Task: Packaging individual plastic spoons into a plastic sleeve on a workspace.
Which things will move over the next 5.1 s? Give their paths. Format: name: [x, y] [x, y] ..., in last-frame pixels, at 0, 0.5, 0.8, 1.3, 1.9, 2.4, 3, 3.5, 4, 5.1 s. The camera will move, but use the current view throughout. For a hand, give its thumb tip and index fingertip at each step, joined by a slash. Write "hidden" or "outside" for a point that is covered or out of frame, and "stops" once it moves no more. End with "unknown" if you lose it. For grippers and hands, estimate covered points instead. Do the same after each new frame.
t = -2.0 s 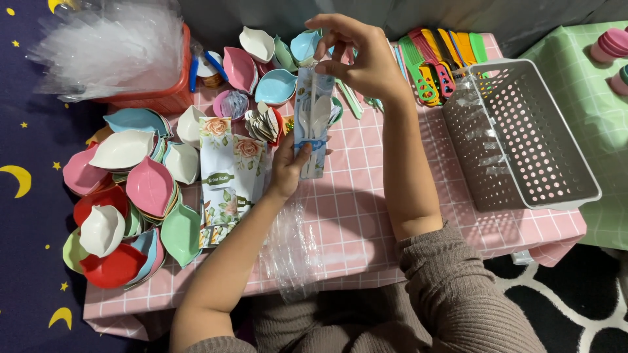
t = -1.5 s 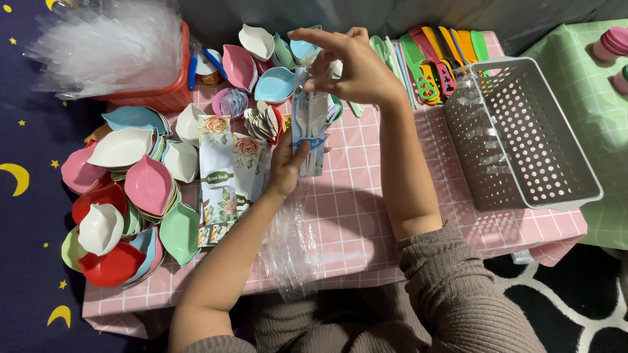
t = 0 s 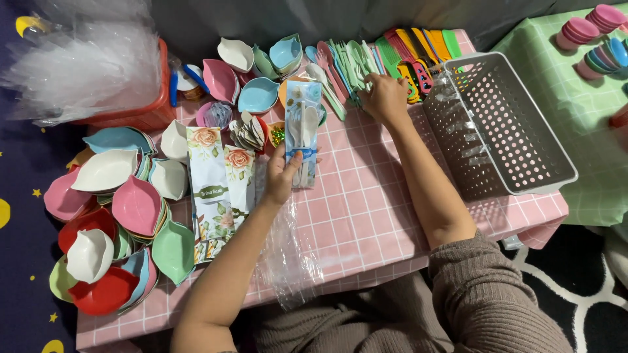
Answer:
blue floral plastic sleeve with cutlery: [302, 133] [303, 134] [304, 134] [305, 134] [305, 135] [309, 135] [314, 138] stops
white plastic chopsticks: [373, 65] [373, 65] [373, 65] [373, 65] [375, 64] [392, 11] [365, 26] [341, 57] [340, 62] [322, 93]
right hand: [363, 95]/[366, 84] [361, 97]/[364, 97] [360, 101]/[362, 100] [358, 111]/[373, 109] [359, 96]/[373, 82] [408, 6]/outside [361, 23]/[360, 23] [334, 56]/[355, 6] [362, 27]/[358, 12] [326, 61]/[320, 46]

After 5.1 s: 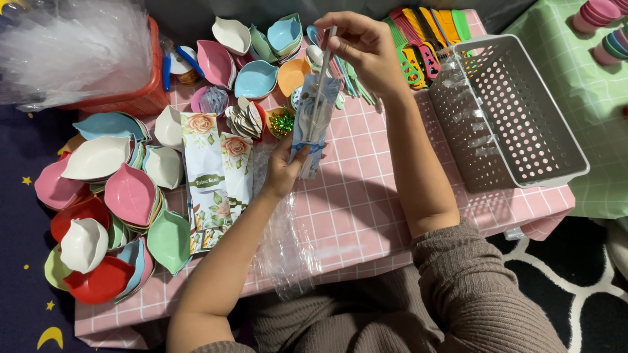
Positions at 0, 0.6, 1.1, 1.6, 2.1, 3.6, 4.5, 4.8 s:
blue floral plastic sleeve with cutlery: [313, 126] [313, 125] [309, 123] [310, 123] [310, 123] [308, 125] [315, 124] [337, 140]
white plastic chopsticks: [321, 78] [318, 97] [313, 102] [314, 110] [312, 114] [307, 131] [313, 131] [334, 147]
left hand: [307, 149]/[309, 129] [306, 147]/[309, 129] [297, 145]/[303, 125] [298, 145]/[302, 123] [298, 146]/[303, 126] [297, 144]/[304, 126] [304, 147]/[302, 117] [321, 161]/[326, 131]
right hand: [325, 43]/[319, 26] [319, 49]/[325, 47] [325, 51]/[318, 52] [323, 57]/[328, 32] [315, 74]/[313, 32] [315, 80]/[306, 20] [349, 76]/[337, 79] [383, 78]/[374, 85]

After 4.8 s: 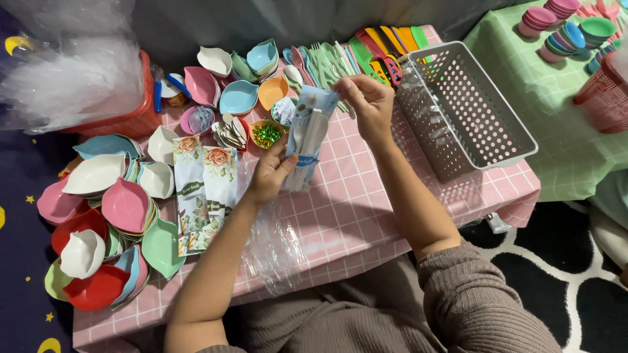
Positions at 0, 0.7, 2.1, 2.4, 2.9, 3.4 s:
blue floral plastic sleeve with cutlery: [308, 136] [307, 145] [299, 115] [300, 124] stops
white plastic chopsticks: [307, 143] [308, 150] [300, 121] [301, 129] stops
left hand: [297, 158]/[299, 130] [284, 136]/[278, 111] [273, 77]/[274, 74] [276, 83]/[271, 75] [293, 99]/[277, 81] [296, 106]/[291, 89]
right hand: [341, 77]/[335, 85] [313, 109]/[312, 121] [300, 69]/[304, 84] [305, 73]/[301, 84] [310, 67]/[308, 80] [307, 70]/[306, 59]

